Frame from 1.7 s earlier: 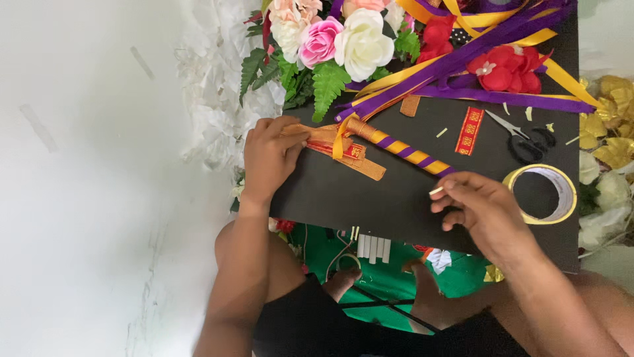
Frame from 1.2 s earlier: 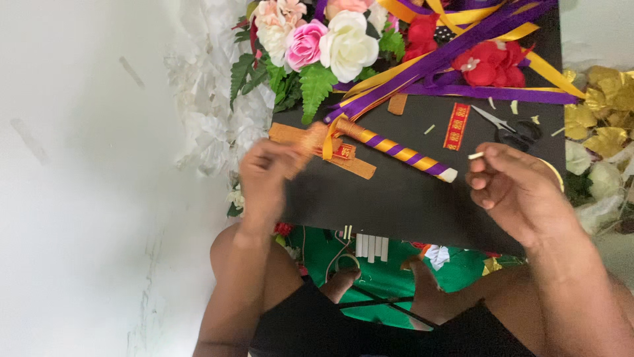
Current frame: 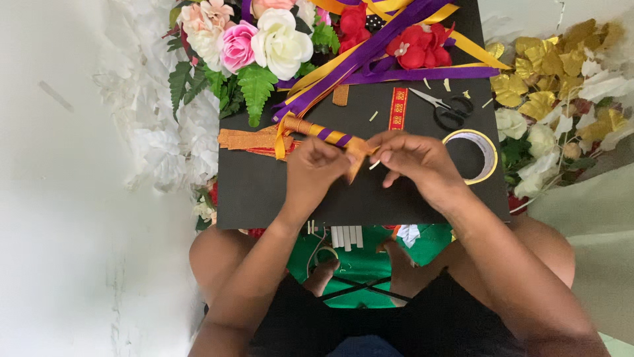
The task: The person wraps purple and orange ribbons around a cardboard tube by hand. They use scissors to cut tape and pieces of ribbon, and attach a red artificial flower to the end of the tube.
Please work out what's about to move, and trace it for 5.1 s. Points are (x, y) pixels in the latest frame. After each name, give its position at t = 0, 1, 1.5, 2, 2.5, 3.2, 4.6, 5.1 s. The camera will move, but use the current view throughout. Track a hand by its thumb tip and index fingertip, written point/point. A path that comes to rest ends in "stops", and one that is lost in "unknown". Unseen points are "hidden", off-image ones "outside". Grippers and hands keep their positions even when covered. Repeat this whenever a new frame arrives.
purple and gold ribbon-wrapped tube: (336, 138) (336, 138) (336, 138) (336, 138) (336, 138) (349, 131) (346, 140) (358, 148)
orange glitter ribbon strip: (357, 159) (361, 166) (361, 169) (360, 172) (353, 163) (446, 113) (404, 91) (384, 102)
small piece of double-sided tape: (374, 165) (368, 156) (367, 154) (364, 155) (351, 146) (444, 86) (387, 71) (363, 101)
left hand: (355, 159)/(338, 157) (361, 162)/(362, 154) (364, 162)/(365, 155) (363, 160)/(363, 155) (351, 151)/(352, 152) (370, 141)/(384, 129) (329, 96)/(350, 87) (344, 97)/(356, 87)
right hand: (381, 156)/(375, 160) (377, 147)/(374, 152) (377, 147)/(374, 150) (372, 150)/(369, 150) (354, 173)/(359, 150) (450, 110)/(446, 107) (408, 83)/(409, 73) (383, 101)/(384, 89)

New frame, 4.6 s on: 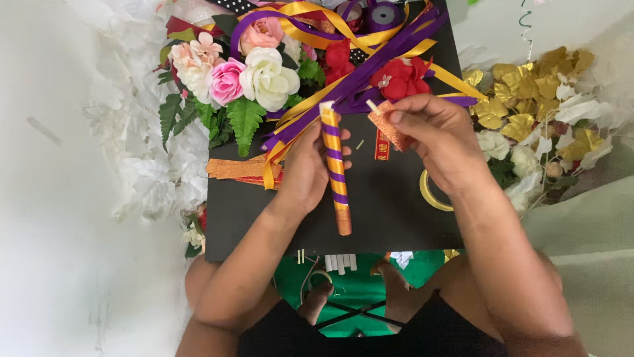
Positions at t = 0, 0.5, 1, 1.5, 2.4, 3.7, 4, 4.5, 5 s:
purple and gold ribbon-wrapped tube: (336, 170) (347, 178) (357, 183) (358, 187) (357, 196) (356, 183) (353, 179) (349, 180) (345, 183)
orange glitter ribbon strip: (389, 125) (371, 136) (367, 133) (364, 134) (359, 143) (363, 137) (362, 133) (357, 132) (354, 134)
small piece of double-sided tape: (372, 106) (350, 135) (348, 135) (351, 135) hidden hidden hidden hidden hidden
left hand: (318, 128)/(338, 119) (332, 130)/(344, 119) (344, 156)/(356, 125) (347, 137)/(364, 126) (345, 143)/(349, 140) (357, 151)/(367, 135) (362, 158)/(369, 131) (346, 137)/(369, 131) (340, 134)/(354, 130)
right hand: (393, 118)/(393, 108) (369, 134)/(370, 124) (365, 131)/(367, 122) (364, 134)/(362, 119) (360, 143)/(354, 132) (369, 136)/(371, 118) (370, 137)/(371, 110) stops

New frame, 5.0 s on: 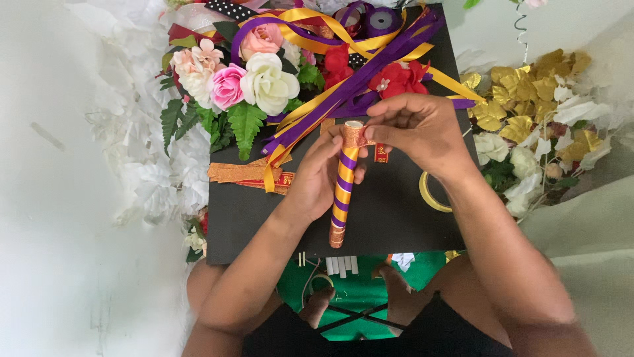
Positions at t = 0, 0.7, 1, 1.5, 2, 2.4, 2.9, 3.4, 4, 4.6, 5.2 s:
purple and gold ribbon-wrapped tube: (345, 184) (339, 184) (339, 182) (301, 154) (298, 157) (314, 166) (336, 177) (338, 182) (341, 186) (350, 210) (341, 211)
orange glitter ribbon strip: (353, 136) (351, 137) (352, 132) (295, 100) (296, 103) (318, 115) (343, 137) (360, 143) (365, 148) (378, 171) (373, 160)
small piece of double-sided tape: (304, 259) (304, 259) (304, 259) (304, 259) (330, 208) (358, 154) (369, 146) (368, 155) hidden hidden hidden
left hand: (339, 136)/(353, 132) (340, 139)/(356, 137) (347, 139)/(356, 133) (292, 110)/(298, 111) (292, 113)/(300, 113) (315, 124)/(325, 118) (338, 145)/(351, 139) (355, 153)/(361, 139) (360, 158)/(373, 146) (369, 175)/(394, 172) (361, 163)/(373, 174)
right hand: (368, 133)/(370, 115) (361, 130)/(357, 119) (364, 125)/(363, 118) (316, 268)/(311, 263) (308, 242)/(306, 246) (371, 164)/(366, 155) (371, 161)/(368, 147) (375, 157)/(372, 159) (373, 152)/(372, 159) (384, 178)/(387, 166) (376, 169)/(380, 156)

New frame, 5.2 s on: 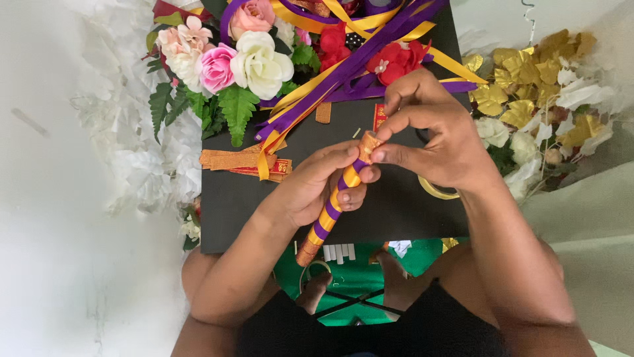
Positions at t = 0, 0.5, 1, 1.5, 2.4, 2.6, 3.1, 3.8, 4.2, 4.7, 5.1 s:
purple and gold ribbon-wrapped tube: (337, 199) (312, 148) (308, 143) (303, 146) (324, 166) (330, 171) (316, 181) stops
orange glitter ribbon strip: (369, 146) (309, 103) (299, 90) (288, 90) (318, 108) (329, 114) hidden hidden hidden hidden hidden
orange glitter ribbon strip: (323, 112) (323, 112) (323, 112) (323, 112) (351, 112) (405, 96) (390, 111) (314, 121) (332, 143) (339, 139) (340, 135)
left hand: (357, 149)/(370, 160) (310, 116)/(312, 101) (300, 105)/(303, 87) (290, 100)/(294, 86) (320, 116)/(322, 98) (330, 118)/(318, 97) (344, 124)/(341, 116) (313, 106)/(326, 106) (335, 132)/(345, 127) (349, 142)/(353, 131) (350, 138)/(355, 127)
right hand: (373, 155)/(378, 141) (567, 79)/(561, 25) (467, 68)/(468, 47) (408, 103)/(401, 88) (371, 101)/(365, 107) (437, 87)/(433, 86) (400, 109)/(394, 108) (363, 129)/(363, 126) (363, 119)/(362, 122) (359, 119)/(364, 122) (356, 117)/(361, 123)

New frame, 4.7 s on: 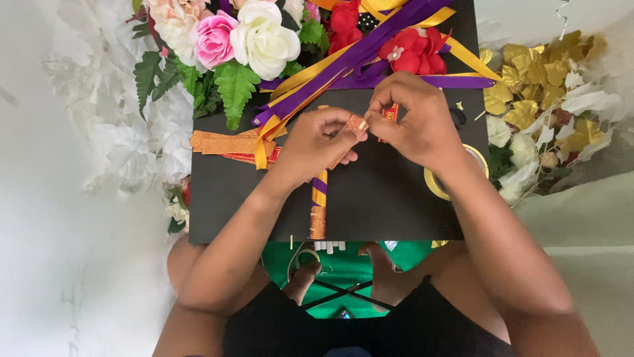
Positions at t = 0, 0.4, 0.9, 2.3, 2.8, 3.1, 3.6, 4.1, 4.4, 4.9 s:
purple and gold ribbon-wrapped tube: (320, 177) (320, 177) (320, 177) (320, 177) (319, 172) (320, 158) (334, 157) (336, 158) stops
orange glitter ribbon strip: hidden hidden hidden hidden (321, 112) (339, 97) (354, 95) (358, 97) stops
orange glitter ribbon strip: (349, 132) (350, 127) (324, 123) (358, 114) (401, 113) (384, 112) (365, 116) (361, 118) (359, 123) (355, 121)
small piece of double-sided tape: (363, 125) (360, 122) (335, 118) (349, 103) (396, 82) (369, 96) (348, 111) hidden hidden hidden
left hand: (359, 136)/(363, 124) (361, 132)/(365, 120) (330, 119)/(340, 125) (355, 112)/(355, 101) (330, 136)/(313, 111) (346, 116)/(336, 95) (353, 135)/(348, 92) (349, 116)/(352, 95) (346, 115)/(355, 97) (341, 118)/(355, 101)
right hand: (371, 112)/(377, 116) (369, 109)/(373, 116) (398, 91)/(391, 88) (352, 123)/(355, 115) (401, 108)/(398, 102) (387, 113)/(383, 106) (373, 118)/(372, 120) (369, 119)/(367, 122) (367, 119)/(366, 124) (364, 118)/(361, 124)

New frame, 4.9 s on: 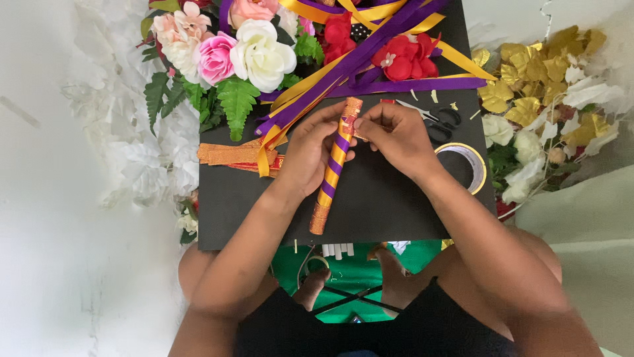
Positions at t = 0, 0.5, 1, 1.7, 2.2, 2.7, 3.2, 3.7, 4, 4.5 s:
left hand: (337, 124)/(349, 107) (355, 131)/(351, 106) (353, 127)/(352, 105) (341, 125)/(351, 110) (334, 120)/(337, 118) (352, 137)/(338, 114) (348, 133)/(348, 111) (343, 128)/(348, 109) (348, 139)/(349, 113) (340, 157)/(346, 114)
right hand: (358, 123)/(356, 129) (366, 124)/(363, 129) (351, 124)/(358, 119) (350, 126)/(354, 114) (351, 130)/(355, 118) (352, 130)/(359, 111) (360, 123)/(362, 116) (358, 121)/(362, 116) stops

